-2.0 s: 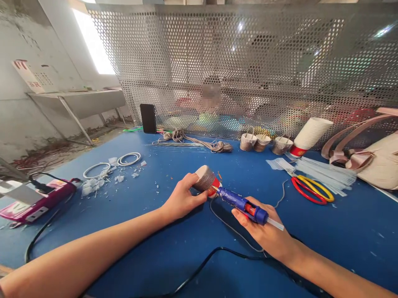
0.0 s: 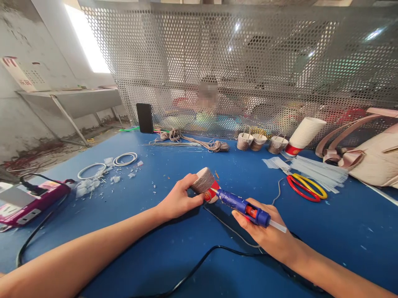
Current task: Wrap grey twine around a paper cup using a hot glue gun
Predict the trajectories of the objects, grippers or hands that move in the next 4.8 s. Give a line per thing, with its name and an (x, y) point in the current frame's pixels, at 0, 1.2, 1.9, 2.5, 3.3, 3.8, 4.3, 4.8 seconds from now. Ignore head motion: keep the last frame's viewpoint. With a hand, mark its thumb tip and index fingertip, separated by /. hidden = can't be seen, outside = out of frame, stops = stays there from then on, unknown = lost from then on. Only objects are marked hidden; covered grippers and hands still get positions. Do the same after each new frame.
red and white paper cup partly wrapped in twine: (206, 184) (207, 186) (207, 187) (207, 188) (207, 186) (202, 180) (206, 183) (213, 192)
blue hot glue gun: (244, 208) (250, 201) (250, 202) (251, 196) (248, 206) (266, 177) (244, 170) (247, 172)
strand of grey twine: (235, 232) (235, 232) (235, 232) (235, 232) (235, 232) (235, 232) (235, 232) (265, 207)
left hand: (202, 195)/(205, 192) (202, 197)/(205, 193) (202, 198)/(206, 192) (203, 198)/(207, 192) (203, 198)/(205, 194) (203, 188)/(204, 183) (207, 193)/(208, 188) (212, 204)/(212, 202)
right hand: (236, 211)/(242, 221) (240, 206)/(248, 224) (241, 213)/(242, 224) (242, 203)/(255, 221) (239, 210)/(244, 227) (254, 180)/(251, 193) (246, 178)/(245, 173) (225, 213)/(224, 192)

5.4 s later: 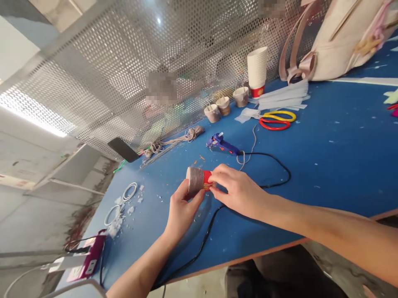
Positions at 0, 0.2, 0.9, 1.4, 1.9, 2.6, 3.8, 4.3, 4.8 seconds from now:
red and white paper cup partly wrapped in twine: (199, 180) (201, 182) (205, 187) (205, 188) (206, 190) (207, 191) (207, 190) (207, 186) (207, 187)
left hand: (205, 190)/(205, 187) (207, 191)/(206, 189) (213, 196)/(212, 193) (209, 195)/(209, 196) (207, 196)/(209, 197) (208, 196)/(209, 195) (206, 198)/(206, 199) (206, 197)/(207, 195) (207, 198)/(210, 193)
right hand: (213, 186)/(210, 186) (212, 184)/(212, 189) (212, 184)/(215, 188) (212, 185)/(215, 190) (211, 186)/(215, 189) (211, 185)/(216, 187) (210, 179)/(219, 183) (214, 191)/(214, 181) (214, 195)/(216, 186)

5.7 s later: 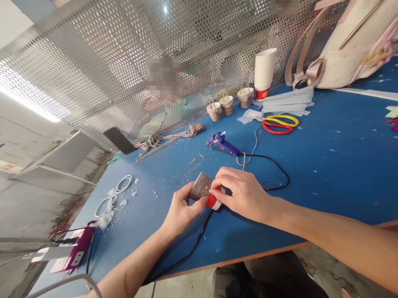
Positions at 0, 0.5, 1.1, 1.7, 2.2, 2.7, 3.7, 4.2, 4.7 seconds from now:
red and white paper cup partly wrapped in twine: (205, 190) (206, 192) (204, 189) (201, 186) (204, 190) (196, 181) (169, 166) (195, 187) (199, 183)
strand of grey twine: (243, 164) (243, 165) (243, 166) (244, 161) (244, 161) (238, 175) (213, 174) (225, 161) (229, 161)
left hand: (206, 197)/(204, 199) (204, 196)/(201, 200) (204, 196)/(204, 193) (205, 195)/(203, 197) (209, 201)/(206, 207) (195, 189)/(193, 191) (168, 167)/(170, 168) (189, 173)/(192, 176) (197, 193)/(201, 174)
right hand: (214, 187)/(216, 192) (211, 187)/(216, 190) (211, 205)/(205, 181) (211, 189)/(210, 190) (217, 186)/(219, 195) (250, 143)/(253, 141) outside (210, 182)/(210, 186) (214, 184)/(210, 184)

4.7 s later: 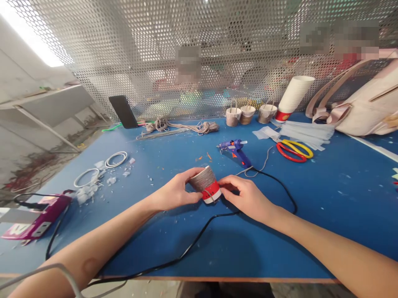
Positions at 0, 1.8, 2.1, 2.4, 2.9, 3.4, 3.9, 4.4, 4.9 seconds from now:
red and white paper cup partly wrapped in twine: (206, 185) (191, 168) (194, 170) (190, 168) (193, 171) (195, 173) stops
blue hot glue gun: (234, 149) (234, 149) (234, 149) (234, 149) (237, 139) (237, 189) (231, 195) (232, 194) (236, 191)
strand of grey twine: (244, 171) (233, 207) stops
left hand: (203, 195)/(210, 175) (193, 172)/(191, 167) (196, 177)/(195, 173) (192, 173)/(191, 170) (195, 177)/(194, 174) (196, 182)/(198, 177) (198, 185)/(201, 179) stops

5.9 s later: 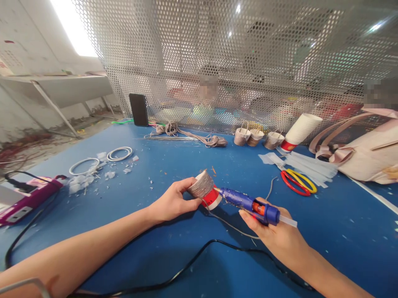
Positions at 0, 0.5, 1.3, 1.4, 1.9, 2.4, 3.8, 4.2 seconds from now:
red and white paper cup partly wrapped in twine: (206, 190) (206, 189) (206, 190) (206, 190) (206, 189) (203, 185) (210, 201) (216, 210)
blue hot glue gun: (251, 206) (252, 206) (252, 202) (252, 200) (243, 216) (262, 188) (244, 170) (244, 170)
strand of grey twine: (237, 229) (237, 229) (237, 229) (237, 229) (237, 229) (237, 229) (252, 197) (253, 196)
left hand: (203, 200)/(205, 195) (202, 201)/(205, 196) (202, 202)/(205, 196) (202, 202)/(206, 196) (203, 203)/(207, 196) (203, 195)/(204, 188) (209, 212)/(207, 211) (220, 219)/(213, 218)
right hand: (244, 213)/(247, 220) (245, 212)/(245, 219) (246, 209)/(249, 223) (245, 207)/(252, 224) (237, 222)/(247, 231) (257, 193)/(247, 206) (225, 214)/(222, 218) (229, 210)/(224, 216)

